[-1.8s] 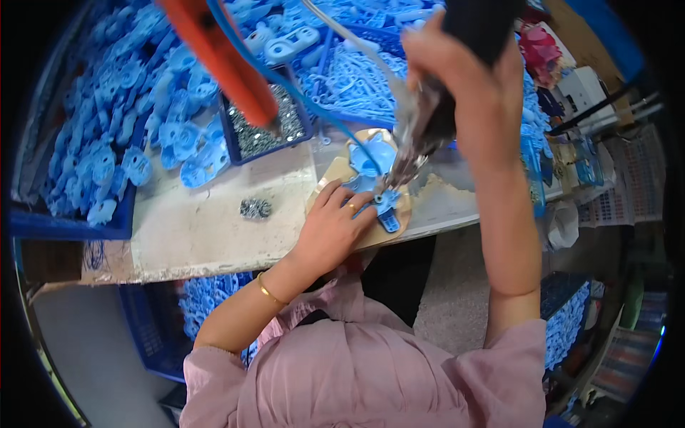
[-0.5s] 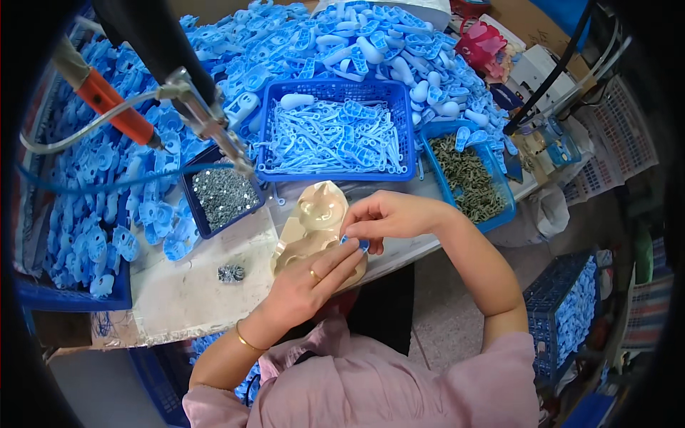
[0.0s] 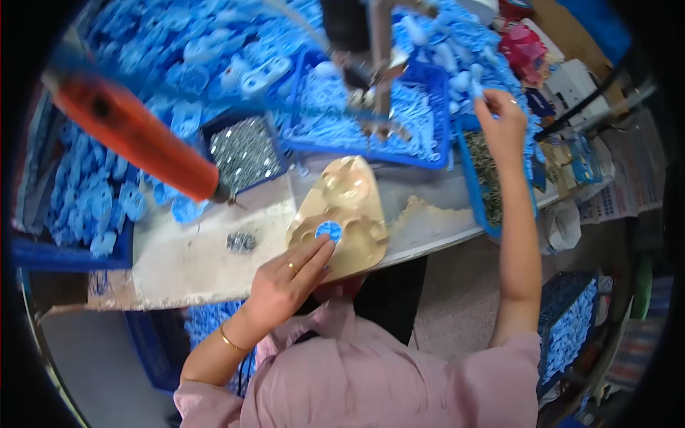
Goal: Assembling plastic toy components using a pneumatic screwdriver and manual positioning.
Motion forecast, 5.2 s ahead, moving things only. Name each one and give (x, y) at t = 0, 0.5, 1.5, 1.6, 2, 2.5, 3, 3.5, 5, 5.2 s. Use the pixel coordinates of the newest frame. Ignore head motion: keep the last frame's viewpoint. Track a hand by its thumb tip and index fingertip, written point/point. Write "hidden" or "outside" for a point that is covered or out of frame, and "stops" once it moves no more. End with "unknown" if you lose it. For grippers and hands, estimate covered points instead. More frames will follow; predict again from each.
blue animal-shaped toy shell: hidden hidden (257, 271) (281, 284) (339, 216) (344, 216) (334, 223) (340, 219) stops
small blue toy leg: (329, 232) (298, 260) (298, 267) stops
small blue toy leg: (477, 92) (364, 239) (365, 249) stops
thin blue rod with ring end: hidden hidden hidden hidden hidden hidden hidden (421, 133) (352, 255) (347, 255)
left hand: (322, 269)/(331, 241) (313, 278)/(310, 252) (196, 264)/(210, 259) (226, 262)/(243, 248) (303, 262)/(278, 215) (315, 269)/(303, 219) (312, 268)/(296, 220) (316, 264)/(308, 224) (345, 258)/(352, 253) (339, 261)/(346, 256)
right hand: (477, 98)/(482, 94) (379, 262)/(375, 255) (271, 311)/(242, 266) (294, 323)/(267, 298) (343, 253)/(321, 245) (354, 258)/(325, 242) (356, 229)/(343, 219) (419, 129)/(424, 126) (489, 177)/(488, 172) (505, 175)/(502, 173)

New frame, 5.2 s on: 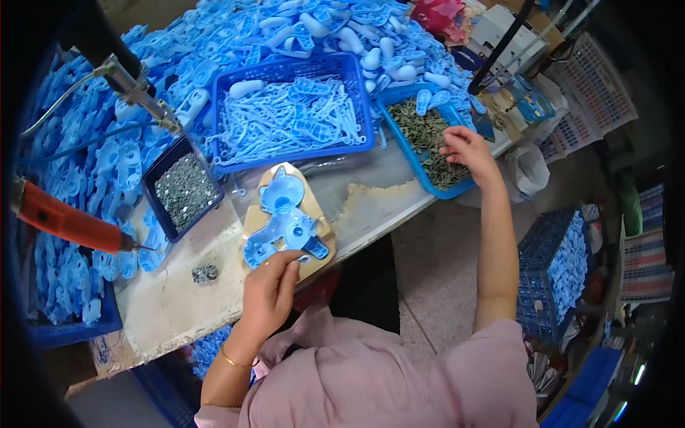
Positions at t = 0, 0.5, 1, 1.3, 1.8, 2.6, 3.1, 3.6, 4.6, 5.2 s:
orange electric screwdriver: (70, 221) (70, 221) (70, 221) (70, 221) (70, 221) (70, 221) (70, 221) (70, 221) (93, 176) (134, 154)
blue animal-shaped toy shell: (281, 223) (281, 223) (281, 223) (281, 223) (281, 223) (281, 223) (278, 233) (275, 235) (242, 252) (242, 252)
thin blue rod with ring end: (300, 258) (304, 262) (319, 262) (310, 258) (313, 253) (314, 259) (280, 239) (284, 240) stops
small metal spring: hidden hidden (462, 150) (453, 142) (320, 234) (317, 247) (304, 224) (302, 229) hidden hidden
left hand: (294, 266)/(300, 259) (297, 268)/(304, 261) (311, 267)/(317, 262) (304, 264)/(307, 257) (317, 252)/(312, 249) (316, 261)/(310, 256) (278, 259)/(257, 231) (276, 251)/(264, 242) (195, 211)/(189, 208) (199, 196)/(195, 196)
right hand: (447, 135)/(444, 134) (512, 125)/(511, 127) (462, 151)/(466, 146) (452, 141)/(451, 142) (324, 232)/(323, 234) (321, 242)/(318, 242) (306, 225)/(303, 212) (306, 228)/(301, 218) (87, 211)/(88, 161) (136, 193)/(131, 161)

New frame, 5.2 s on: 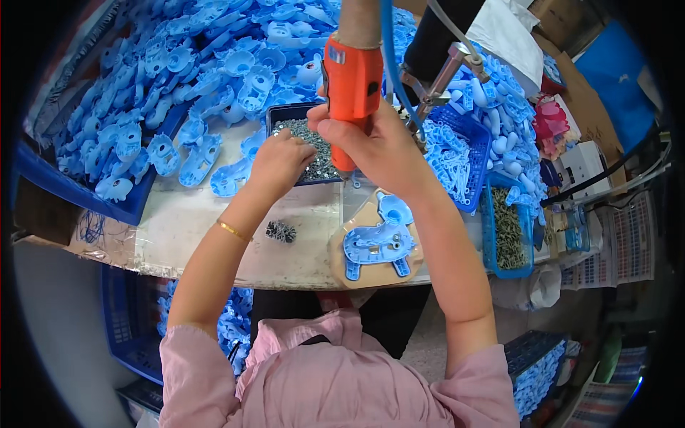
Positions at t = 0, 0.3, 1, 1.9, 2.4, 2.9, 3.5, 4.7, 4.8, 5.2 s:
black pneumatic screwdriver: (439, 37) (439, 37) (439, 37) (439, 37) (439, 37) (439, 37) (497, 154) outside stops
orange electric screwdriver: (351, 94) (397, 103) (410, 136) (408, 178) (387, 133) (297, 9) stops
blue animal-shaped toy shell: (382, 235) (382, 235) (382, 235) (373, 248) (379, 241) (391, 232) (395, 229) hidden hidden hidden
small blue toy leg: hidden hidden hidden hidden hidden hidden hidden (498, 166) (494, 173) (456, 228)
left hand: (313, 161)/(309, 158) (349, 220)/(341, 211) (360, 233)/(356, 226) (369, 248)/(358, 217) (369, 246)/(353, 210) (375, 269)/(379, 250) (384, 264)/(389, 252) (228, 323)/(222, 285) (269, 323)/(271, 290) (423, 265)/(443, 235)
right hand: (322, 124)/(323, 93) (339, 139)/(340, 110) (356, 169)/(352, 144) (364, 201)/(370, 200) (347, 175)/(347, 141) outside (471, 169)/(471, 108) (497, 165)/(499, 157) (503, 165)/(505, 159) (456, 224)/(449, 227)

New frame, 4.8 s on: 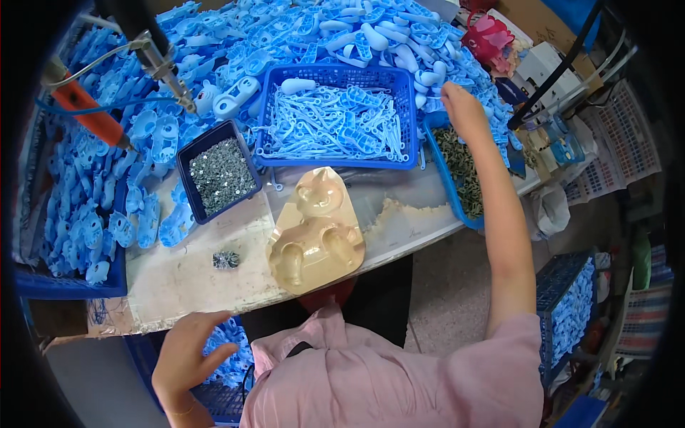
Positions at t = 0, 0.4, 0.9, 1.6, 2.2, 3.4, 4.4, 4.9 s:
blue animal-shaped toy shell: (177, 221) (177, 221) (177, 221) (177, 221) (177, 218) (312, 229) (318, 230) (318, 230)
small blue toy leg: (427, 115) (366, 204) (338, 261) (290, 255) (290, 275) stops
small blue toy leg: hidden hidden hidden (462, 122) (343, 247) hidden (349, 256) (349, 256)
left hand: (232, 349)/(224, 319) (360, 251)/(366, 213) (323, 269)/(335, 253) (299, 281)/(298, 270) (185, 241)/(180, 232) (298, 277)/(275, 229) (300, 278)/(291, 232) (299, 277)/(290, 232)
right hand: (442, 101)/(442, 93) (388, 191)/(385, 196) (460, 126)/(467, 109) (459, 115)/(457, 106) (337, 229)/(327, 212) (339, 265)/(313, 258) (367, 144)/(363, 129) (388, 124)/(378, 117)

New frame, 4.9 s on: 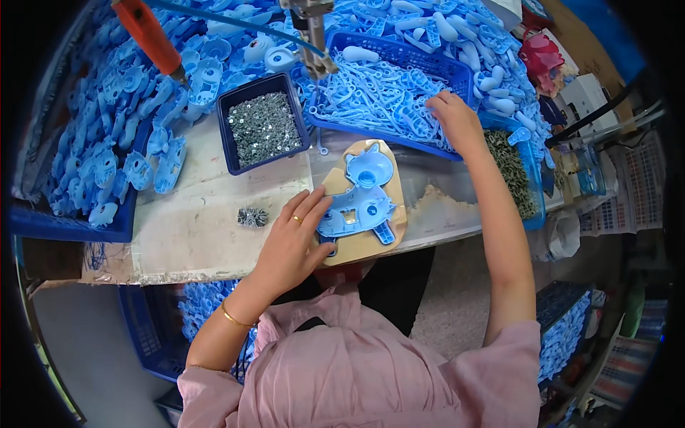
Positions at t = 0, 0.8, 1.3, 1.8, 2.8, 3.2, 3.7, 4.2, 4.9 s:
thin blue rod with ring end: (433, 110) (399, 193) (393, 211) (400, 220) (394, 221) (388, 228) (351, 211) stops
small metal spring: hidden hidden (518, 181) (496, 175) (398, 209) (395, 219) (373, 206) (373, 205) hidden
left hand: (329, 248)/(331, 200) (385, 230)/(384, 183) (386, 227)/(393, 221) (389, 231)/(397, 226) (387, 222)/(374, 217) (387, 233)/(385, 228) (335, 226)/(329, 193) (338, 221)/(332, 202) (340, 218)/(332, 213)
right hand: (439, 114)/(430, 104) (405, 193)/(397, 186) (513, 184)/(516, 171) (505, 174)/(501, 166) (403, 208)/(404, 202) (400, 213)/(408, 202) (377, 209)/(376, 195) (377, 208)/(374, 194) (376, 201)/(369, 191)

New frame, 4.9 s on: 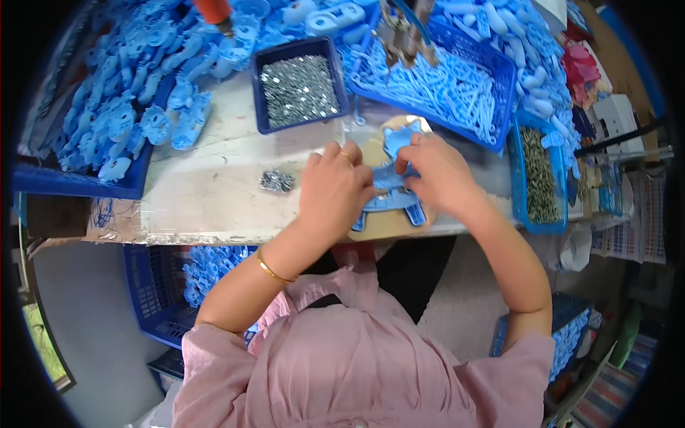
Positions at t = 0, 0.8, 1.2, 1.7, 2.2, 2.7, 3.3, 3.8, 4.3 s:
orange electric screwdriver: (212, 11) (339, 6) (379, 12) (424, 26) (425, 83) (406, 110) (422, 80) (416, 76) (413, 89)
blue animal-shaped toy shell: (392, 180) (372, 183) (372, 183) (372, 183) (373, 192) (363, 195) (374, 191) stops
left hand: (372, 193)/(364, 186) (311, 105)/(307, 97) (311, 108)/(308, 108) (363, 166)/(355, 157) (372, 211)/(363, 158) (376, 208)/(364, 168) (379, 200)/(364, 160) (376, 192)/(363, 156) (375, 193)/(360, 161)
right hand: (410, 180)/(404, 169) (267, 53)/(281, 19) (318, 60)/(320, 35) (333, 74)/(333, 43) (354, 124)/(353, 98) (349, 146)/(357, 125) (355, 120)/(357, 94) (352, 120)/(351, 98) (347, 135)/(351, 122)

